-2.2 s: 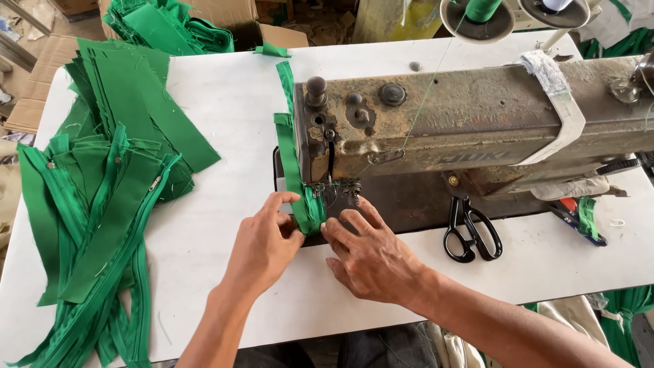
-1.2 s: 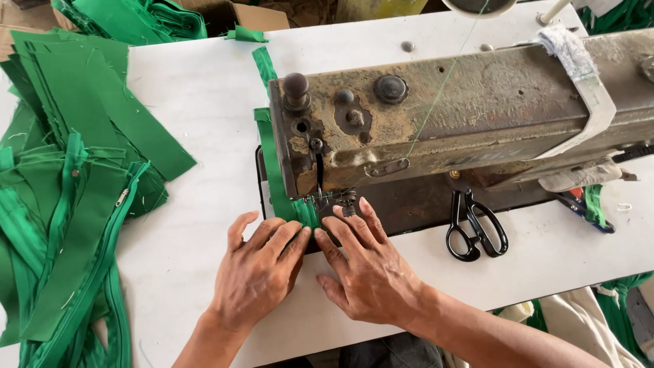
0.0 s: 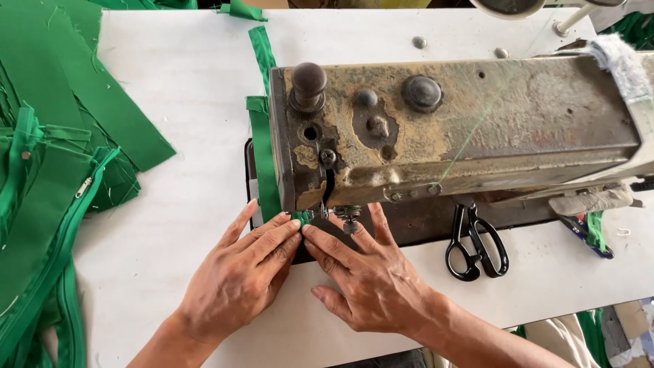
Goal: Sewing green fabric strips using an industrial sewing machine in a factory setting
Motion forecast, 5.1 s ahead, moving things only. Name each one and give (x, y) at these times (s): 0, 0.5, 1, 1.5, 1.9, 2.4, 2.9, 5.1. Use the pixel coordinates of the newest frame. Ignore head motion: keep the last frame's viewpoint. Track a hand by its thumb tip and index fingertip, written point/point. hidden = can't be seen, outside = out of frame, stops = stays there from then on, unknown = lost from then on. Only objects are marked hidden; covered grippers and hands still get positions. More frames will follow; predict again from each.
green zipper with sewn fabric strips: (264, 143) (262, 139) (259, 122) (256, 113) (251, 113) (244, 115) (247, 121) (256, 118)
left hand: (278, 253)/(301, 233) (285, 243)/(296, 226) (285, 216)/(294, 207) (279, 211)/(295, 194) (280, 206)/(277, 216) (274, 198)/(262, 219) (274, 195)/(280, 198) (255, 198)/(249, 191)
right hand: (312, 288)/(308, 242) (310, 279)/(303, 230) (308, 261)/(305, 204) (296, 255)/(307, 198) (378, 295)/(379, 220) (514, 242)/(575, 208) (511, 237)/(580, 206) unknown

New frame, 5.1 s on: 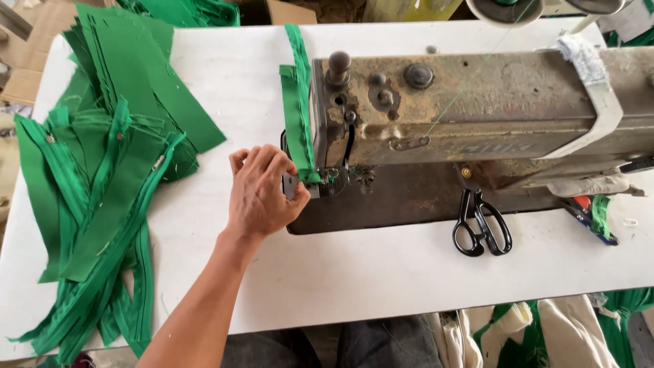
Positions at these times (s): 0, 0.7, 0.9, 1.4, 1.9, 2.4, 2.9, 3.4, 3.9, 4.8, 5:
left hand: (293, 185)/(290, 177) (298, 184)/(303, 178) (299, 188)/(309, 179) (286, 170)/(305, 164) (296, 179)/(302, 183) (297, 188)/(292, 188) (307, 180)/(294, 185) (268, 130)/(262, 114) (307, 208)/(315, 195) (301, 211)/(312, 192) (299, 209)/(311, 190)

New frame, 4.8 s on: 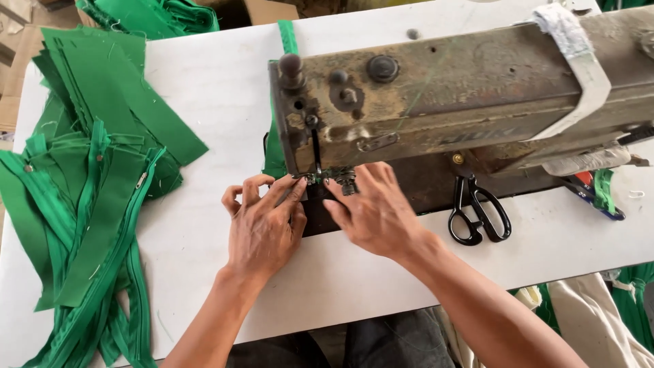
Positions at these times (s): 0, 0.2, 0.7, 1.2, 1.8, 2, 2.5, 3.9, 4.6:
green zipper with sewn fabric strips: (274, 121) (274, 117) (269, 139) (268, 144) (267, 146) (266, 156) (279, 62) stops
left hand: (293, 206)/(303, 186) (290, 205)/(301, 183) (292, 202)/(302, 185) (294, 202)/(302, 184) (293, 212)/(303, 190) (292, 215)/(303, 191) (290, 208)/(301, 183) (292, 223)/(301, 192) (289, 210)/(298, 185)
right hand: (337, 202)/(341, 192) (436, 207)/(447, 183) (516, 201)/(568, 166) (516, 201)/(565, 168) (510, 207)/(550, 176) (510, 207)/(553, 173) (513, 202)/(569, 164) (511, 205)/(562, 168) (511, 204)/(567, 165)

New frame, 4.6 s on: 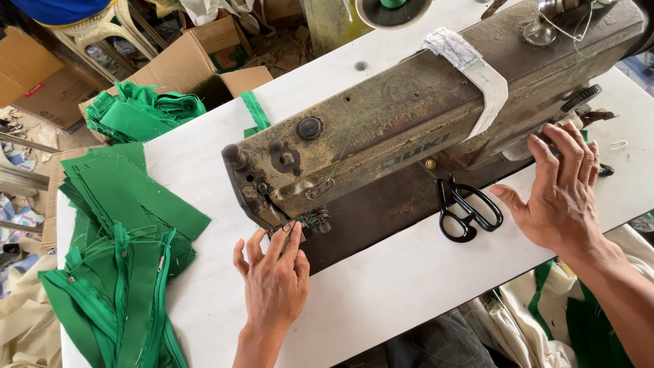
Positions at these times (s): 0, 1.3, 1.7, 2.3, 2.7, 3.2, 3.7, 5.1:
green zipper with sewn fabric strips: (253, 128) (258, 181) stops
green zipper with one fabric strip: (143, 305) (143, 305) (143, 305) (174, 297) outside outside (278, 330) (295, 349)
plain green fabric strip: (143, 196) (143, 196) (143, 196) (124, 189) (107, 209) (314, 319) (324, 302) (332, 340)
right hand: (494, 190)/(531, 141) (501, 169)/(518, 171) (267, 323)/(256, 308) (128, 214)/(151, 196) (79, 196)/(96, 198) (292, 299)/(297, 266) (315, 299)/(331, 290) (302, 273)/(308, 274)

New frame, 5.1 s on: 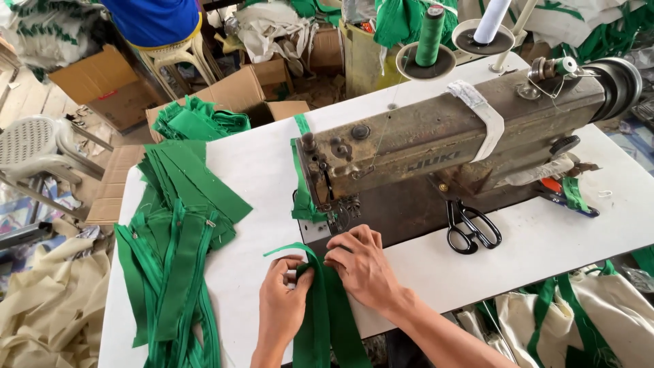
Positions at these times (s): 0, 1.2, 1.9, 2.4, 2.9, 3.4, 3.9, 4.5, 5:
green zipper with one fabric strip: (313, 317) (317, 326) (331, 311) (338, 312) (333, 309) (332, 308) (325, 309) (341, 311) (341, 311)
plain green fabric strip: (342, 322) (349, 331) (351, 318) (355, 320) (352, 331) (355, 325) (341, 322) (347, 330) (342, 327)
left hand: (309, 270)/(310, 270) (313, 295)/(316, 293) (315, 294)/(316, 294) (325, 296)/(325, 284) (329, 292)/(325, 295) (338, 290)/(338, 284) (315, 278)/(312, 284) (335, 268)/(317, 294) (346, 293)/(343, 311)
right hand: (325, 258)/(330, 261) (328, 272)/(329, 278) (337, 282)/(337, 283) (337, 283)/(334, 285) (333, 300)/(338, 294) (344, 286)/(344, 292) (330, 331)/(345, 297) (343, 324)/(345, 305) (357, 273)/(342, 265)

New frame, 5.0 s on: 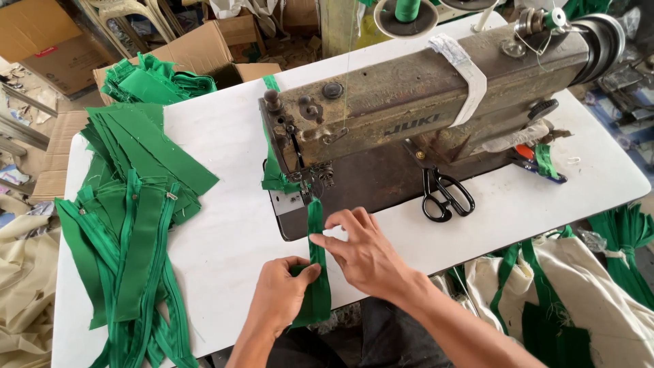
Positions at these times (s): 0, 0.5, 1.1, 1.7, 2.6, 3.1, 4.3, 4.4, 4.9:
green zipper with one fabric strip: (316, 281) (298, 288) (292, 277) (293, 284) (292, 286) (288, 284) (308, 268) (310, 267) (316, 264)
plain green fabric strip: (318, 296) (291, 301) (281, 294) (282, 299) (279, 303) (278, 298) (303, 275) (304, 275) (310, 273)
left hand: (321, 263)/(318, 281) (313, 252)/(309, 263) (311, 249)/(305, 263) (312, 244)/(304, 259) (306, 243)/(308, 251) (308, 239)/(306, 252) (303, 208)/(300, 209) (304, 205)/(301, 206) (307, 213)/(304, 212)
right hand: (332, 243)/(316, 236) (321, 231)/(301, 215) (316, 227)/(306, 207) (316, 225)/(303, 204) (315, 222)/(300, 202) (319, 224)/(304, 200) (320, 214)/(318, 196) (318, 215)/(313, 198) (317, 217)/(311, 219)

